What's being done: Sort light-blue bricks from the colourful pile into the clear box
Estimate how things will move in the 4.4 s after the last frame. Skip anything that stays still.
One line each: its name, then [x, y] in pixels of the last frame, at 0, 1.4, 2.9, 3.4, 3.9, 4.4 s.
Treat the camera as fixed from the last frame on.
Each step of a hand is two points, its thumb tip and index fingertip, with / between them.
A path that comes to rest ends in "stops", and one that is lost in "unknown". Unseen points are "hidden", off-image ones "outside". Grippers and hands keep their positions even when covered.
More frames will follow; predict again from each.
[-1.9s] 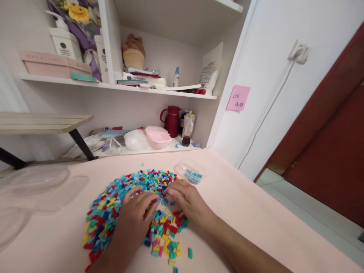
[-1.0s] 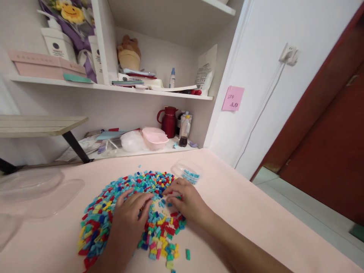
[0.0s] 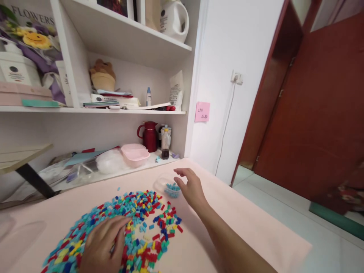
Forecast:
small light-blue brick: hidden [150, 224] [165, 190] hidden hidden hidden
right hand: [176, 178]/[174, 173] [155, 223]/[148, 223] [168, 189]/[161, 188] [144, 236]/[138, 231] [150, 225]/[143, 223] [150, 231]/[146, 235]

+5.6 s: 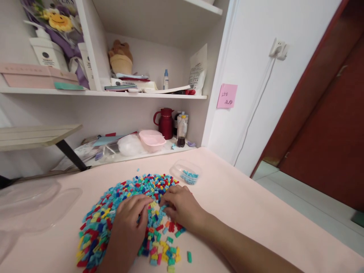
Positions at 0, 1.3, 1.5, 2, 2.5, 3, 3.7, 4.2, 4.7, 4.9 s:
small light-blue brick: hidden [157, 205] [157, 204] [170, 182] hidden hidden hidden hidden hidden hidden
left hand: [146, 206]/[153, 202] [152, 209]/[156, 202] [153, 211]/[156, 204] [150, 209]/[152, 202] [150, 207]/[153, 201] [148, 205]/[153, 201] stops
right hand: [166, 211]/[161, 207] [158, 213]/[157, 206] [157, 208]/[157, 207] [171, 184]/[169, 183] [195, 166]/[190, 159] [163, 223]/[161, 216] [162, 215]/[157, 211] [166, 210]/[161, 214] [161, 219]/[156, 216] [161, 211]/[158, 210]

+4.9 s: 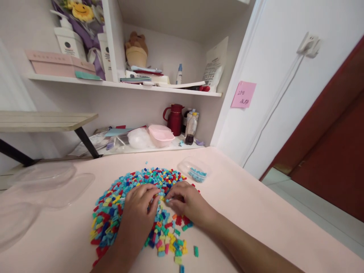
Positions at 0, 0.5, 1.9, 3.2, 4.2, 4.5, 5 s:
right hand: [169, 203]/[166, 202] [169, 198]/[166, 196] [200, 165]/[196, 158] [181, 192]/[176, 192] [178, 197]/[172, 198] [176, 199]/[169, 200] [174, 203]/[169, 204]

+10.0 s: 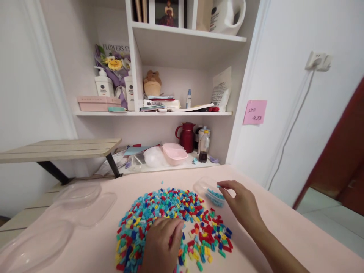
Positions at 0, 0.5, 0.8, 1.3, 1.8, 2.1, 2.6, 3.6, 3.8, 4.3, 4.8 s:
small light-blue brick: hidden hidden hidden hidden hidden hidden [188, 222] [187, 225] [187, 226] [187, 223] [208, 193]
left hand: [180, 225]/[184, 224] [177, 222]/[181, 219] [177, 221]/[181, 219] [176, 220]/[180, 218] [176, 221]/[179, 218] [177, 221]/[181, 218] [182, 225]/[186, 216] [183, 225]/[190, 222] [183, 225]/[190, 225] [182, 225]/[188, 221] [176, 220]/[182, 216]
right hand: [221, 187]/[218, 185] [206, 203]/[201, 202] [189, 227]/[187, 231] [189, 236]/[180, 228] [188, 238]/[183, 230] [188, 238]/[189, 236] [188, 222]/[190, 229] [188, 221]/[188, 229] [188, 220]/[188, 230] [186, 228]/[189, 226] [210, 195]/[210, 195]

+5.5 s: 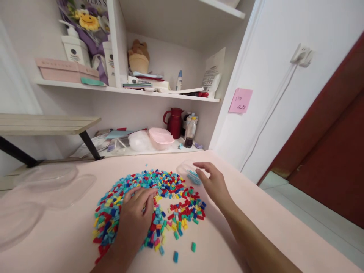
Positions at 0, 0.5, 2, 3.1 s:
left hand: [151, 195]/[158, 191] [148, 196]/[157, 191] [164, 203]/[167, 192] [162, 202]/[167, 201]
right hand: [198, 171]/[194, 166] [162, 233]/[156, 225] [170, 197]/[169, 192] [165, 206]/[165, 196]

